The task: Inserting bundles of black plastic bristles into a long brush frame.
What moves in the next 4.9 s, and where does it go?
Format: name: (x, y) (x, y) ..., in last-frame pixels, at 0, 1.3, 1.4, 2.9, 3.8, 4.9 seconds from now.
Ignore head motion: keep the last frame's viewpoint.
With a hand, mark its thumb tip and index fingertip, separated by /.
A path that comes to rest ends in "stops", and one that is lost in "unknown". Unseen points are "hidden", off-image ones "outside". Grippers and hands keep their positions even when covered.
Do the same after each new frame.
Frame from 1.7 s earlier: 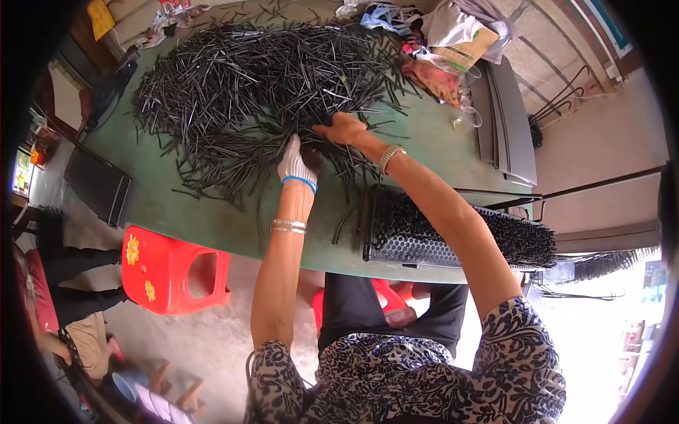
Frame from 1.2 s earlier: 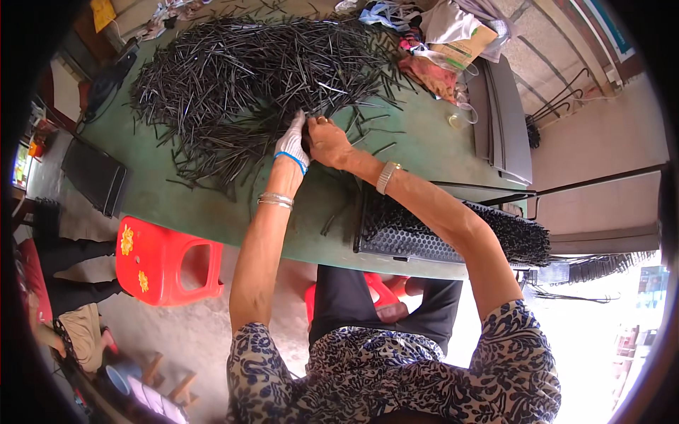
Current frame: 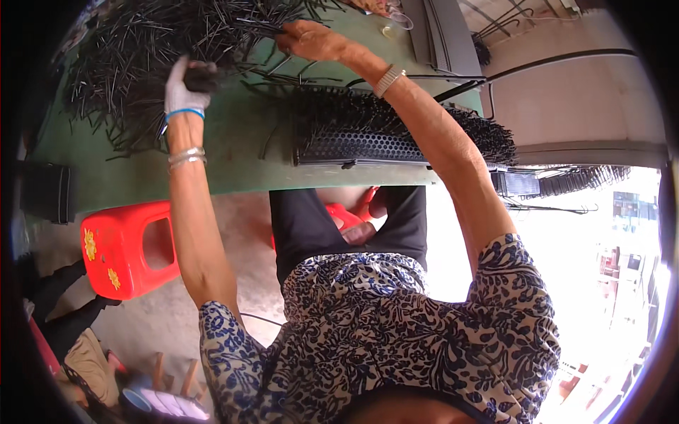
bundle of black plastic bristles: (203, 78) (245, 103) (245, 101) (258, 151) (329, 194) (293, 158)
left hand: (188, 58)/(188, 68) (264, 95)/(241, 88) (264, 96)/(243, 91) (254, 127)/(259, 132) (342, 187)/(346, 190) (294, 136)/(293, 142)
right hand: (275, 44)/(279, 46) (222, 81)/(220, 84) (220, 78)/(219, 86) (350, 119)/(355, 118) (327, 108)/(336, 98) (434, 150)/(406, 155)

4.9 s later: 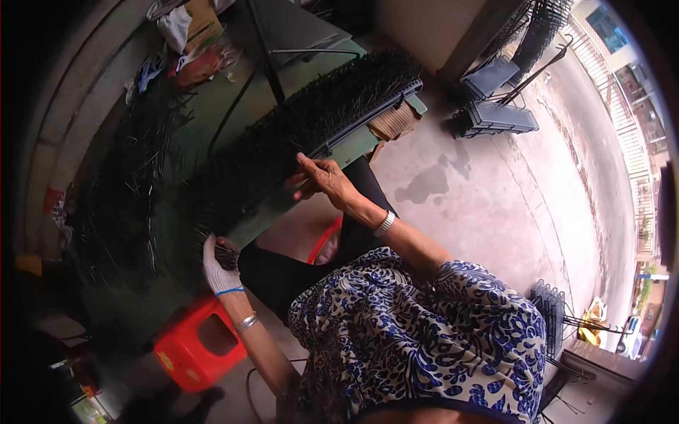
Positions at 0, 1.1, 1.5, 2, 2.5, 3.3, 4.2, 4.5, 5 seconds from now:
bundle of black plastic bristles: (221, 248) (247, 253) (274, 245) (272, 242) (273, 243) (270, 244) (270, 249) stops
left hand: (209, 235)/(213, 238) (241, 238)/(239, 235) (285, 243)/(286, 239) (281, 235)/(278, 227) (271, 226)/(270, 222) (278, 236)/(278, 233) (274, 239)/(276, 236) (276, 239)/(278, 238) (277, 242)/(280, 242)
right hand: (302, 154)/(295, 174) (304, 161)/(304, 177) (245, 229)/(241, 215) (238, 209)/(242, 204) (237, 178)/(240, 178) (233, 194)/(229, 189) (219, 191)/(218, 190) (222, 199)/(219, 196) (242, 228)/(239, 222)

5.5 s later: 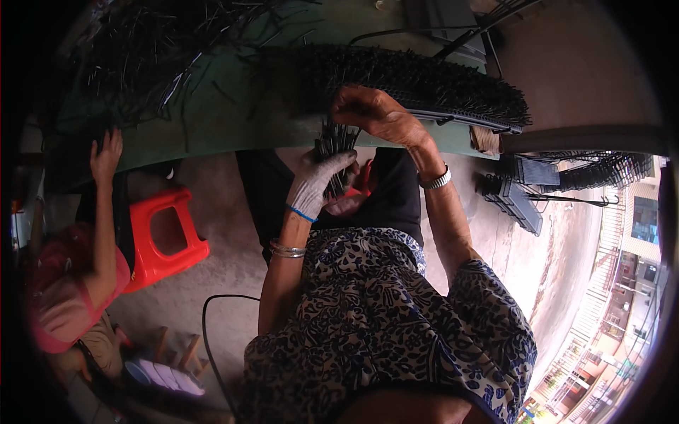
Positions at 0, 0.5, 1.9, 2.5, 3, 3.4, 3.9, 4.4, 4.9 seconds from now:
bundle of black plastic bristles: (336, 157) (337, 151) (331, 154) (332, 158) (342, 159) (339, 149) (347, 149) (347, 151) (355, 152)
left hand: (348, 153)/(350, 154) (351, 151)/(352, 152) (348, 154)/(345, 156) (344, 156)/(345, 159) (356, 159)/(354, 159) (356, 150)/(353, 151) (360, 151)/(359, 152) (362, 152)/(361, 152) (369, 155)/(367, 155)
right hand: (341, 115)/(339, 110) (348, 99)/(348, 99) (353, 87)/(358, 84) (333, 82)/(332, 75) (339, 122)/(335, 107) (362, 89)/(364, 84) (371, 69)/(375, 65) (353, 73)/(355, 66) (360, 113)/(352, 103)

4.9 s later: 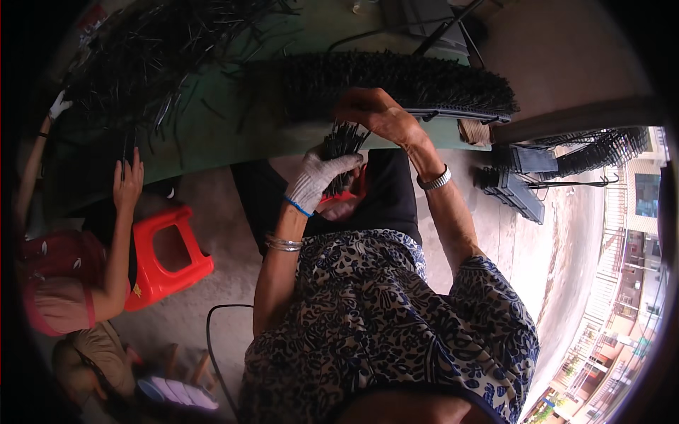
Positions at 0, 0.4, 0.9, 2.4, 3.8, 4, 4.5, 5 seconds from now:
bundle of black plastic bristles: (343, 155) (325, 155) (326, 147) (323, 144) (330, 144) stops
left hand: (356, 156)/(355, 157) (336, 143)/(342, 140) (338, 135)/(340, 131) (330, 131)/(337, 128) (337, 126)/(343, 126) (337, 125)/(344, 125) (342, 127)/(345, 128) (345, 129)/(347, 130)
right hand: (343, 116)/(335, 108) (352, 74)/(354, 71) (339, 92)/(351, 91) (343, 111)/(342, 107) (376, 79)/(376, 78) (370, 70)/(373, 68) (362, 68)/(366, 63) (349, 74)/(352, 67)

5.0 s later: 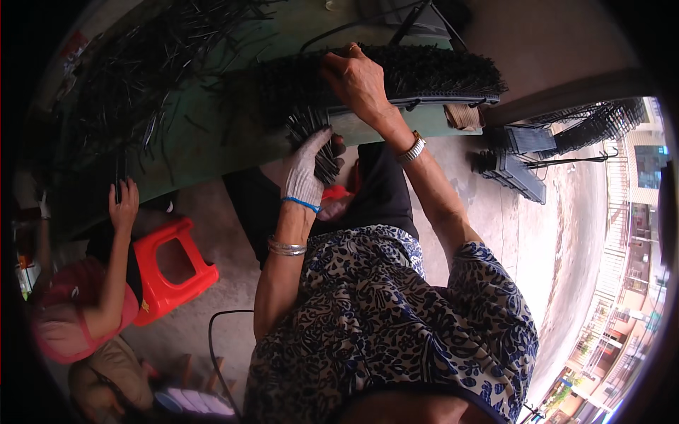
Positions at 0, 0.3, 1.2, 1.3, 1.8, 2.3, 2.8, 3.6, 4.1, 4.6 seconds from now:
left hand: (326, 129)/(329, 130) (328, 129)/(330, 129) (317, 124)/(324, 120) (317, 124)/(323, 120) (321, 126)/(324, 124) (319, 125)/(326, 126) (312, 131)/(318, 127) (315, 130)/(321, 128) (326, 129)/(330, 129) (333, 127)/(337, 126)
right hand: (324, 73)/(327, 65) (333, 77)/(336, 67) (356, 67)/(356, 63) (355, 68)/(355, 63) (361, 71)/(359, 67) (353, 69)/(348, 62) (350, 72)/(345, 66) (332, 79)/(327, 65) (334, 73)/(329, 61) (336, 112)/(334, 102)

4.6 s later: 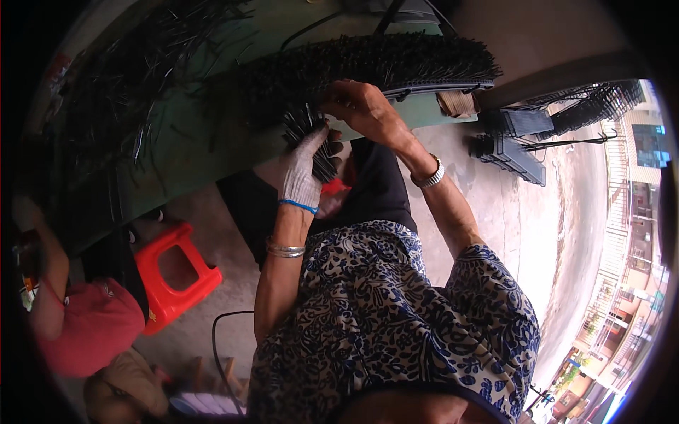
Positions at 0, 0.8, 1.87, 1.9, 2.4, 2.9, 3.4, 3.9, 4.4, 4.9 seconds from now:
bundle of black plastic bristles: (311, 142) (318, 140) (321, 137) stops
left hand: (322, 124)/(326, 123) (327, 120)/(333, 124) (332, 118)/(335, 121) (333, 117)/(336, 120) (333, 122)/(337, 123) (339, 120)/(343, 121) (333, 116)/(338, 117) (336, 118)/(341, 119) (338, 118)/(342, 119) (335, 113)/(339, 115)
right hand: (324, 108)/(321, 98) (326, 65)/(325, 56) (357, 59)/(357, 56) (357, 60)/(358, 57) (352, 73)/(352, 65) (349, 96)/(344, 93) (365, 58)/(367, 53) (358, 66)/(359, 63) (351, 101)/(349, 100) (362, 60)/(364, 56)

